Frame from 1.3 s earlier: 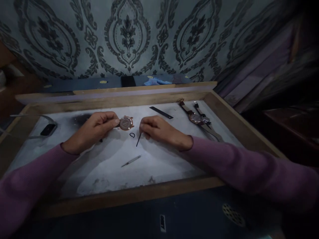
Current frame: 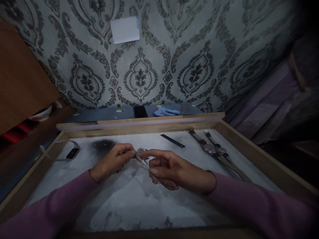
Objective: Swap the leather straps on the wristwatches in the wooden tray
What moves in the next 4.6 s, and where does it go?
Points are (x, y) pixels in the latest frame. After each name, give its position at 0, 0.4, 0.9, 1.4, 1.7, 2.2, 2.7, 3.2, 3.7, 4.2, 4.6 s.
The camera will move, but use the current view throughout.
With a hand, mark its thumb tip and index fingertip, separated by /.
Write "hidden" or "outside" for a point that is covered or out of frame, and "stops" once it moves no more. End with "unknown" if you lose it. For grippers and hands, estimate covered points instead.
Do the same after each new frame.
round rose-gold watch case: (141, 155) (142, 156) (144, 159) (141, 164) (141, 168) stops
thin silver metal tool: (143, 162) (145, 165) (148, 163) (147, 169) (145, 175) (141, 174) stops
left hand: (141, 150)/(134, 159) (140, 151)/(133, 160) (142, 154)/(136, 162) (139, 159)/(134, 167) (139, 164)/(132, 172) stops
right hand: (150, 170)/(137, 157) (152, 168)/(149, 170) (152, 161)/(154, 165) (162, 169)/(152, 171) (162, 172)/(151, 175) (151, 171)/(147, 175) (152, 173)/(142, 174) (148, 171)/(146, 175) (152, 169)/(149, 175) (158, 170)/(149, 176) (155, 172)/(147, 178)

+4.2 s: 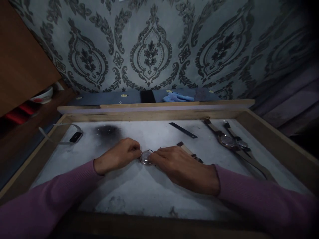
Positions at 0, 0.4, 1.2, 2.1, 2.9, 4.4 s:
right hand: (166, 160)/(155, 166) (162, 162)/(153, 167) (152, 162)/(151, 165) (151, 162)/(147, 165) (151, 161)/(151, 167) (158, 161)/(154, 169)

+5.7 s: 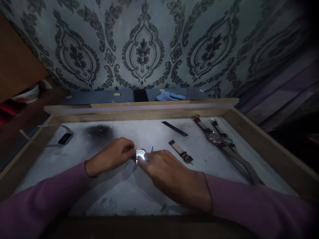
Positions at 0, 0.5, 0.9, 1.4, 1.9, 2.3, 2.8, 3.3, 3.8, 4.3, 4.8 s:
round rose-gold watch case: (141, 156) (140, 154) (140, 157) (141, 157) (140, 156) (142, 156) (145, 157) (145, 159) (145, 159) (147, 155) (149, 156)
dark leather strap piece: hidden hidden hidden (133, 156) (132, 156) (134, 155) (137, 155) (136, 156) (136, 157) (138, 154) (139, 154)
thin silver metal tool: hidden hidden hidden (146, 149) (146, 143) (145, 141) (147, 142) (147, 143) (148, 143) hidden hidden
left hand: (135, 151)/(128, 158) (133, 151)/(127, 158) (134, 151)/(127, 157) (138, 151)/(130, 159) (139, 151)/(134, 159) (139, 151)/(135, 159) (145, 149)/(135, 158) (143, 159)/(138, 160) (142, 159)/(138, 161) (143, 158)/(140, 161) (144, 157)/(142, 161)
right hand: (154, 165)/(144, 169) (151, 166)/(142, 169) (154, 163)/(146, 168) (152, 152)/(144, 152) (149, 154)/(147, 156) (144, 162)/(144, 155) (146, 162)/(146, 157) (147, 166)/(147, 159) (147, 167)/(148, 161) (143, 162)/(142, 157) (142, 159)/(144, 157)

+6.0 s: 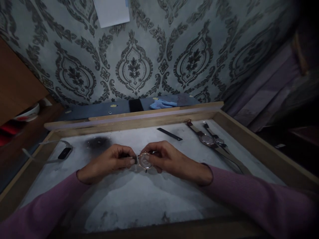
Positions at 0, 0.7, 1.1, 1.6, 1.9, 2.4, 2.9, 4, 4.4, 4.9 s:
round rose-gold watch case: (145, 161) (143, 159) (143, 159) (143, 159) (143, 159) (142, 160) (143, 161) (139, 164) stops
left hand: (139, 161)/(137, 166) (138, 159)/(136, 164) (138, 159)/(137, 164) (137, 159)/(138, 166) (138, 160)/(138, 166) (137, 161)/(138, 167) (136, 162)/(136, 169) (134, 163)/(132, 169) (134, 162)/(133, 161) (138, 162)/(134, 160)
right hand: (142, 158)/(141, 161) (141, 157)/(140, 159) (142, 158)/(140, 158) (143, 158)/(139, 158) (142, 158)/(139, 158) (143, 158)/(139, 159) (141, 159)/(140, 162) (138, 164)/(135, 161) (139, 165)/(133, 158) (139, 165)/(137, 157)

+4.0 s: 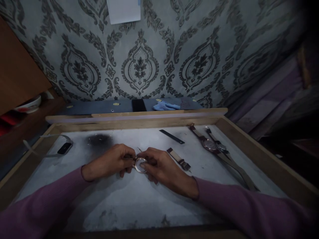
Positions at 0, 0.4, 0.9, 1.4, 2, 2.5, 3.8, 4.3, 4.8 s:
round rose-gold watch case: (141, 165) (141, 164) (142, 163) (142, 163) (141, 164) (143, 168) (145, 170) (147, 163) (147, 161)
left hand: (137, 163)/(134, 169) (136, 162)/(135, 161) (140, 162)/(136, 159) (136, 163)/(136, 160) (137, 163)/(133, 164) (137, 161)/(134, 164) (138, 165)/(131, 169) (142, 168)/(135, 170) (141, 157)/(136, 156)
right hand: (140, 164)/(136, 161) (141, 166)/(135, 157) (141, 166)/(140, 157) (141, 167)/(146, 167) (141, 166)/(144, 165) (143, 161)/(141, 161) (145, 179)/(139, 165) (143, 165)/(148, 165) (143, 163)/(145, 162)

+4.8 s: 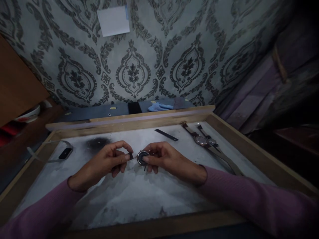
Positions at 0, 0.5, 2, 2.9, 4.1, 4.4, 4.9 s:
left hand: (136, 154)/(132, 155) (138, 155)/(133, 161) (135, 152)/(134, 152) (134, 153)/(135, 155) (137, 155)/(139, 157) (136, 156)/(135, 158) (137, 158)/(136, 161)
right hand: (139, 160)/(141, 160) (142, 158)/(144, 154) (139, 159)/(143, 158) (142, 158)/(142, 159) (141, 159)/(142, 160) (140, 160)/(142, 162) (140, 160)/(142, 162)

